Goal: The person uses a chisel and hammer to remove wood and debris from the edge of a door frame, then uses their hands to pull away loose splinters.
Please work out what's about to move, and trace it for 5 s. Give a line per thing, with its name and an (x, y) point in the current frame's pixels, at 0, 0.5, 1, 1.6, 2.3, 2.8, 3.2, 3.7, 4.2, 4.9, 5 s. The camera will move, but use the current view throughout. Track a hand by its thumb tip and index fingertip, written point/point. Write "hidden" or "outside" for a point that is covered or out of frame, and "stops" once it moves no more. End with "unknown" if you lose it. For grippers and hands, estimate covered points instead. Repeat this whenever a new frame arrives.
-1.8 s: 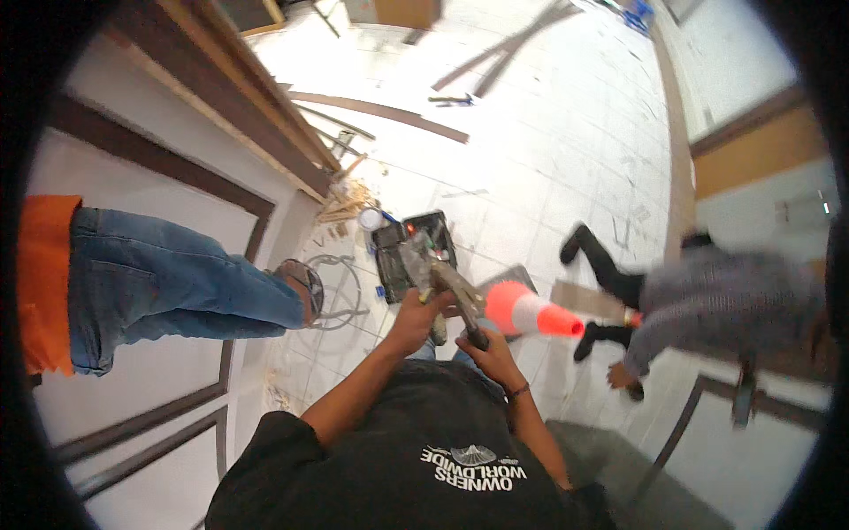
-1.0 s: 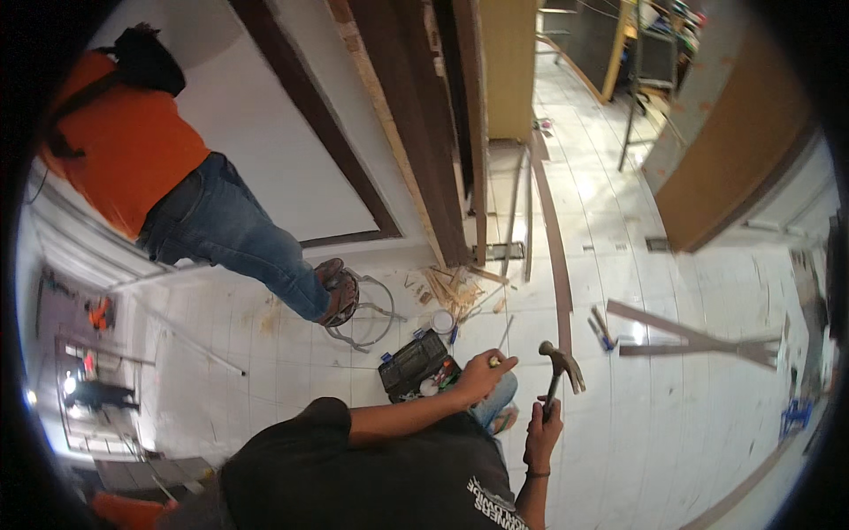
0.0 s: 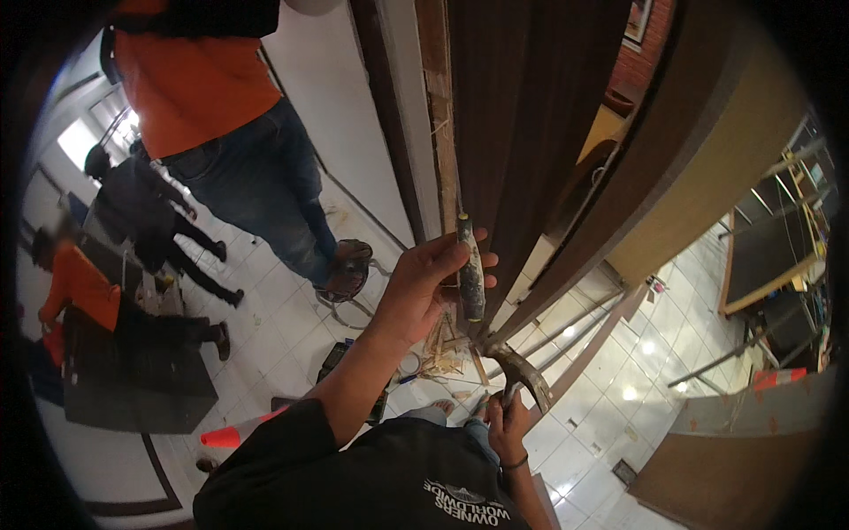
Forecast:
putty knife (chisel) with worn black and yellow handle: (468, 257) (474, 214) (480, 206) (486, 202) (500, 191) (505, 188) (511, 189) (507, 186) (504, 185) (410, 192) (400, 186)
claw hammer: (517, 378) (525, 345) (530, 364) (546, 394) (560, 323) (566, 310) (585, 336) (578, 330) (572, 312) (552, 324) (552, 325)
left hand: (460, 246)/(478, 239) (468, 220)/(485, 222) (471, 203)/(495, 208) (479, 199)/(502, 207) (499, 191)/(514, 198) (504, 188)/(515, 191) (508, 186)/(522, 191) (500, 182)/(517, 186) (497, 181)/(516, 184) (402, 172)/(424, 179) (390, 168)/(410, 174)
right hand: (497, 400)/(499, 401) (502, 361)/(503, 348) (494, 364)/(499, 351) (497, 369)/(497, 368) (527, 327)/(521, 323) (532, 320)/(529, 317) (556, 331)/(544, 325) (547, 322)/(535, 316) (545, 315)/(534, 314) (537, 335)/(527, 335) (538, 339)/(528, 338)

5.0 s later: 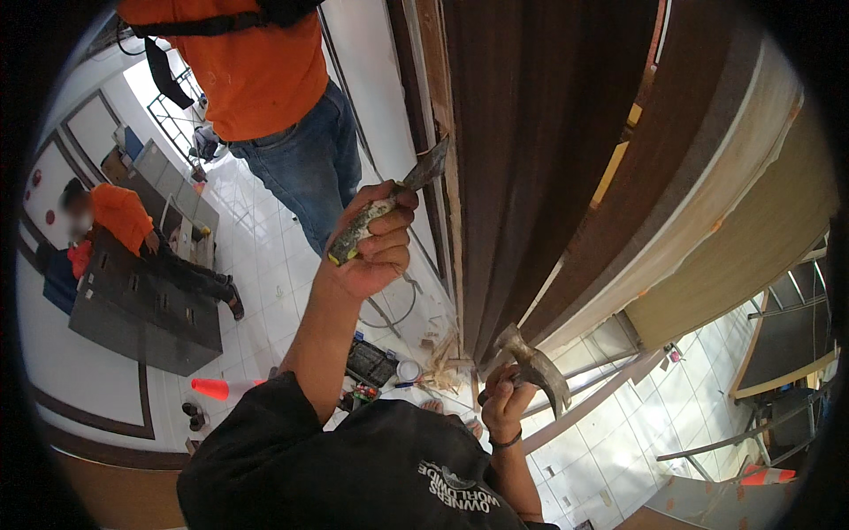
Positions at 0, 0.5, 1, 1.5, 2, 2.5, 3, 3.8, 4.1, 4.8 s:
putty knife (chisel) with worn black and yellow handle: (387, 204) (451, 289) (473, 282) (475, 271) (461, 275) (462, 276) (450, 293) (445, 292) (446, 306) (458, 270)
claw hammer: (525, 371) (519, 384) (525, 383) (503, 372) (501, 361) (489, 365) (527, 378) (495, 402) (479, 400) (473, 401)
left hand: (385, 186)/(396, 195) (449, 253)/(464, 270) (473, 252)/(483, 267) (479, 245)/(488, 260) (464, 237)/(471, 254) (462, 238)/(472, 253) (453, 280)/(467, 296) (442, 298)/(459, 294) (438, 285)/(455, 282) (449, 258)/(470, 257)
right hand: (503, 381)/(500, 377) (498, 396)/(495, 393) (504, 389)/(495, 389) (484, 374)/(481, 373) (478, 365)/(480, 365) (471, 370)/(477, 366) (508, 380)/(501, 377) (471, 402)/(466, 398) (454, 401)/(455, 396) (446, 397)/(449, 387)

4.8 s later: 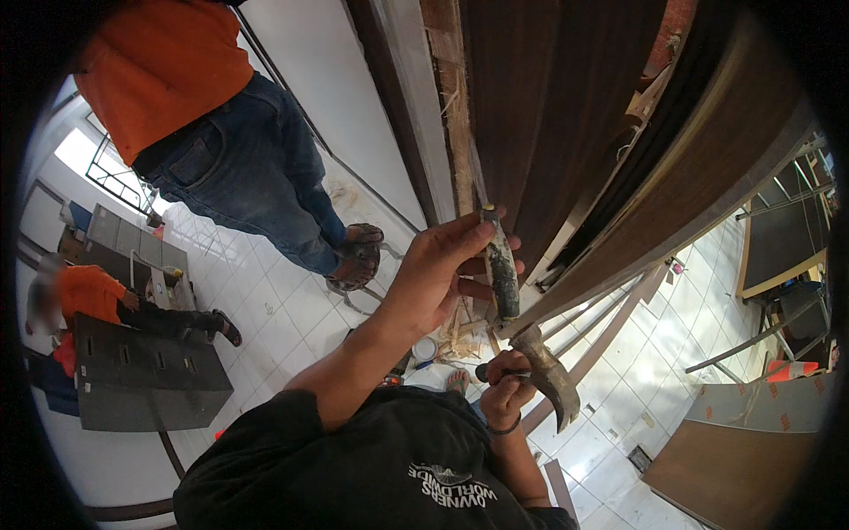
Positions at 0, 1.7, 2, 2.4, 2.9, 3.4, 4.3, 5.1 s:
putty knife (chisel) with worn black and yellow handle: (495, 236) (520, 215) (522, 210) (512, 231) (500, 223) (510, 214) (522, 198) (436, 214)
claw hammer: (536, 375) (581, 371) (580, 348) (574, 364) (545, 361) (557, 347) (587, 326) (559, 328)
left hand: (485, 225)/(499, 217) (509, 206)/(526, 202) (508, 198)/(524, 196) (503, 219)/(522, 210) (488, 208)/(506, 205) (498, 201)/(518, 197) (514, 187)/(527, 180) (432, 192)/(455, 200)
right hand: (508, 381)/(503, 367) (551, 363)/(538, 356) (553, 350)/(541, 345) (547, 364)/(532, 356) (518, 370)/(515, 362) (531, 353)/(525, 347) (563, 331)/(546, 328) (532, 340)/(520, 331)

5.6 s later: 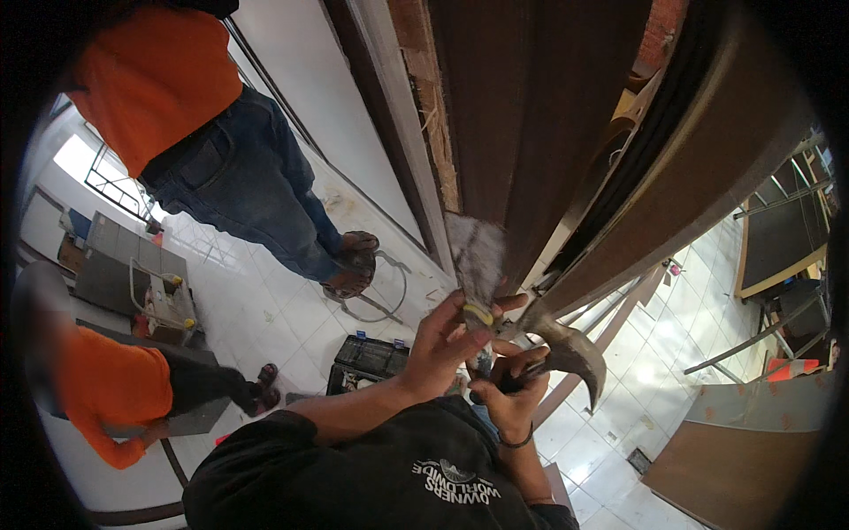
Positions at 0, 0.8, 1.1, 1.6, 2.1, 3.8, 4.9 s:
putty knife (chisel) with worn black and yellow handle: (478, 299) (528, 330) (524, 334) (528, 347) (541, 367) (521, 408) (431, 441)
claw hammer: (548, 354) (584, 355) (584, 354) (591, 366) (600, 387) (566, 440) (476, 456)
long pale wood splinter: hidden hidden hidden (436, 152) (417, 139) (335, 179) (406, 406)
left hand: (483, 331)/(496, 300) (456, 155)/(439, 129) (448, 166)/(429, 134) (436, 153)/(418, 143) (428, 151)/(413, 147) (319, 223)/(332, 235) (398, 413)/(397, 400)
right hand: (479, 382)/(516, 371) (539, 374)/(542, 371) (542, 384)/(553, 365) (554, 398)/(557, 373) (565, 420)/(570, 394) (531, 459)/(542, 449) (443, 480)/(459, 470)

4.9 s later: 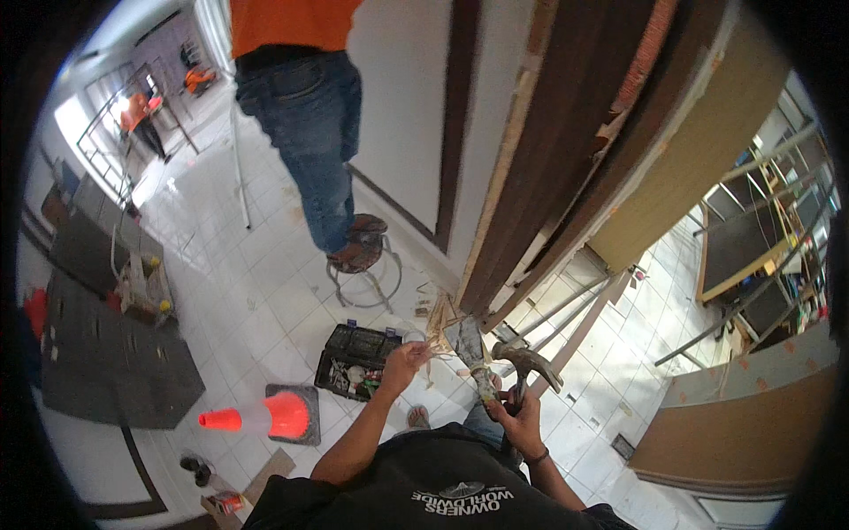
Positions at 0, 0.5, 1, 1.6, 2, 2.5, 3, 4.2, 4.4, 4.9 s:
putty knife (chisel) with worn black and yellow handle: (478, 364) (544, 333) (558, 309) (563, 303) (543, 300) (488, 314) (431, 334) (436, 299) (493, 231) (530, 174)
claw hammer: (521, 372) (581, 340) (593, 308) (596, 295) (579, 289) (531, 301) (473, 323) (502, 336) (543, 317) (574, 261)
left hand: (430, 355)/(426, 346) (499, 162)/(493, 149) (506, 143)/(504, 124) (506, 145)/(501, 141) (477, 262)/(470, 263) (448, 314)/(448, 317) (443, 359)/(445, 349) (447, 313)/(450, 304) (499, 248)/(501, 237) (532, 177)/(535, 180)
right hand: (492, 403)/(503, 395) (558, 367)/(568, 361) (581, 335)/(586, 331) (585, 324)/(590, 318) (569, 323)/(577, 315) (518, 338)/(529, 328) (461, 363)/(473, 352) (482, 363)/(483, 363) (534, 336)/(524, 339) (569, 275)/(560, 278)

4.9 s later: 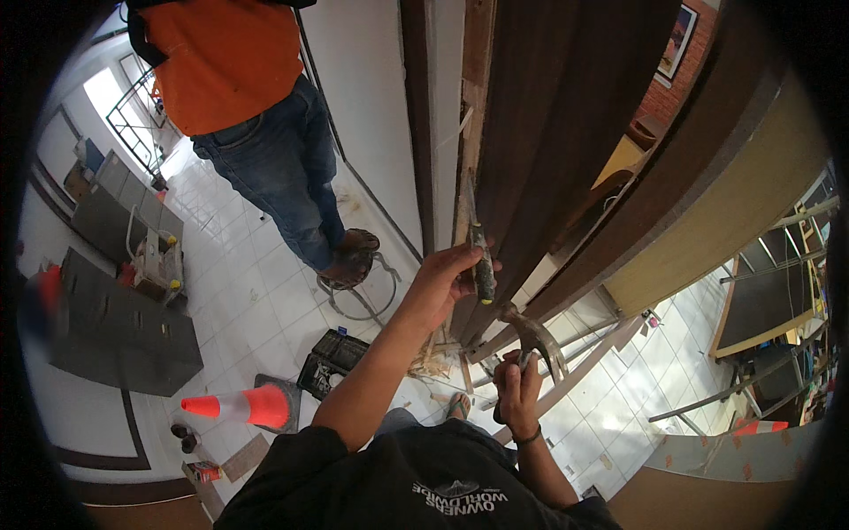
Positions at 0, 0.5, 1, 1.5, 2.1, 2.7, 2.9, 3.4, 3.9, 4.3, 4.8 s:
putty knife (chisel) with worn black and yellow handle: (479, 242) (487, 234) (485, 239) (485, 236) (485, 221) (492, 205) (498, 204) (500, 198) (503, 197) (510, 193) (516, 190)
claw hammer: (527, 346) (521, 335) (522, 347) (514, 344) (526, 351) (532, 344) (533, 355) (541, 350) (534, 328) (565, 351) (572, 320)
left hand: (474, 249)/(489, 247) (482, 240)/(499, 239) (479, 246)/(496, 245) (478, 241)/(496, 241) (476, 225)/(498, 226) (479, 208)/(505, 210) (487, 206)/(510, 210) (491, 200)/(513, 202) (498, 204)/(517, 203) (513, 202)/(526, 198) (517, 196)/(530, 198)
right hand: (513, 364)/(508, 361) (500, 349)/(495, 352) (499, 349)/(489, 350) (490, 345)/(485, 349) (502, 354)/(494, 355) (505, 344)/(500, 342) (503, 346)/(500, 348) (513, 340)/(508, 332) (513, 335)/(505, 333) (529, 326)/(517, 331) (544, 318)/(533, 319)

